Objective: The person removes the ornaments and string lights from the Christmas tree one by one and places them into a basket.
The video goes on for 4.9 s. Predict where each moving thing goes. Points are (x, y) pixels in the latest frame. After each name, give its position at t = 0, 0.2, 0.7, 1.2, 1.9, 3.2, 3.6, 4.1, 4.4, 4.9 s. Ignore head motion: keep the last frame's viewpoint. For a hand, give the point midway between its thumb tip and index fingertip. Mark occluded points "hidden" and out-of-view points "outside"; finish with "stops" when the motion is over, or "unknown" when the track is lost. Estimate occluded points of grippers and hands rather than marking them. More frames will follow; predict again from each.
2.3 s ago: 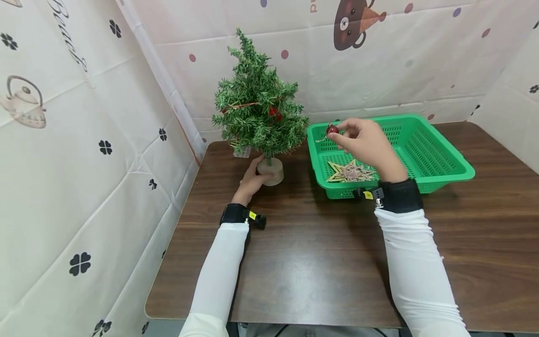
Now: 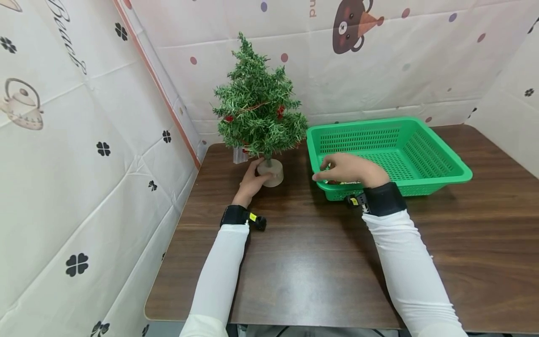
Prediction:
right hand: (319, 175) (320, 180) (314, 174) (314, 170) (306, 163) (301, 166) (300, 169) stops

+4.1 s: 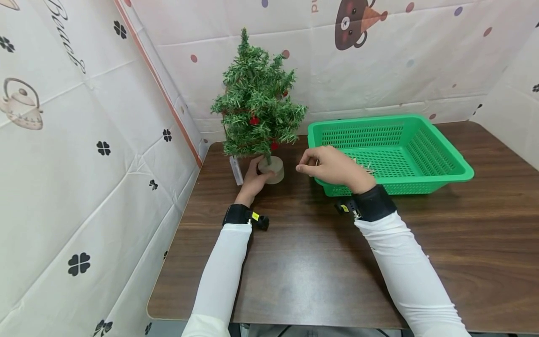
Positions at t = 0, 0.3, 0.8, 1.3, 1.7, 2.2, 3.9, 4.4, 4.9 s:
red string lights with clear battery box: (237, 170) (237, 170) (237, 170) (237, 170) (237, 170) (237, 170) (237, 170) (286, 177) (281, 179)
right hand: (300, 170) (300, 170) (298, 170) (297, 171) (296, 172) (293, 174) (285, 173) (281, 172) (279, 185)

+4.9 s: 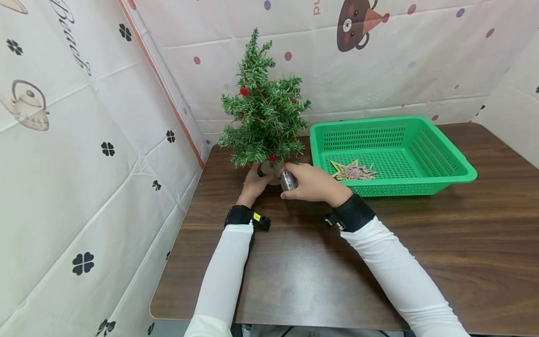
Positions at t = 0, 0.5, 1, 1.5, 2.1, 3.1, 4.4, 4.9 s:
red string lights with clear battery box: (288, 180) (294, 180) (319, 156) (332, 141) (367, 118) (398, 107) (443, 95) (452, 85)
right hand: (282, 186) (292, 180) (305, 146) (318, 130) (361, 94) (406, 85) (455, 69) (459, 62)

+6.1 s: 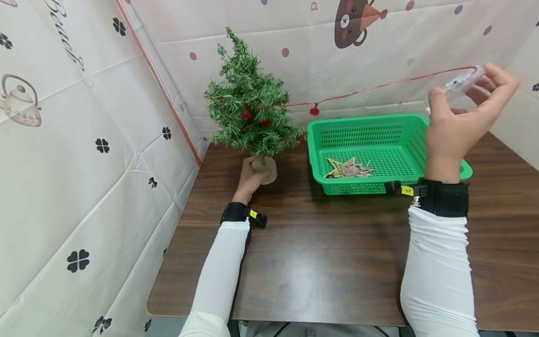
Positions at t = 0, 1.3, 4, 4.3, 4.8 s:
red string lights with clear battery box: (458, 84) (478, 85) hidden hidden hidden
right hand: (469, 72) (519, 61) unknown

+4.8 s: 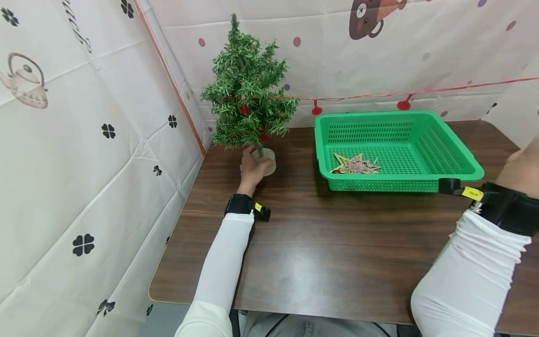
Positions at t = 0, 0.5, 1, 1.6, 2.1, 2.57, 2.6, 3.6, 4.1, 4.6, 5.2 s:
red string lights with clear battery box: hidden (366, 128) (330, 162) (329, 164) (328, 163) (329, 163) (329, 163) (305, 121) (311, 118) (323, 113) (334, 115)

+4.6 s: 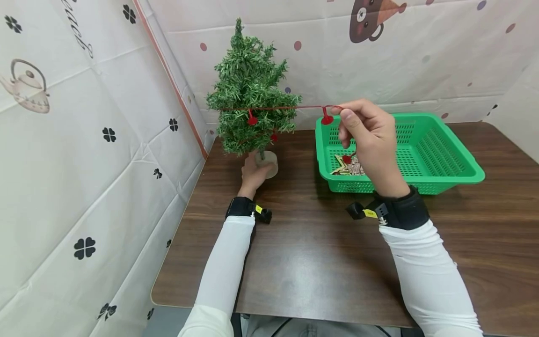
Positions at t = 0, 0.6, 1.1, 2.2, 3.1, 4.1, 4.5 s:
red string lights with clear battery box: (326, 115) (337, 117) (356, 121) (374, 99) (379, 94) (381, 97) (375, 106)
right hand: (340, 110) (353, 111) (374, 112) (417, 95) (436, 87) (448, 92) (434, 105)

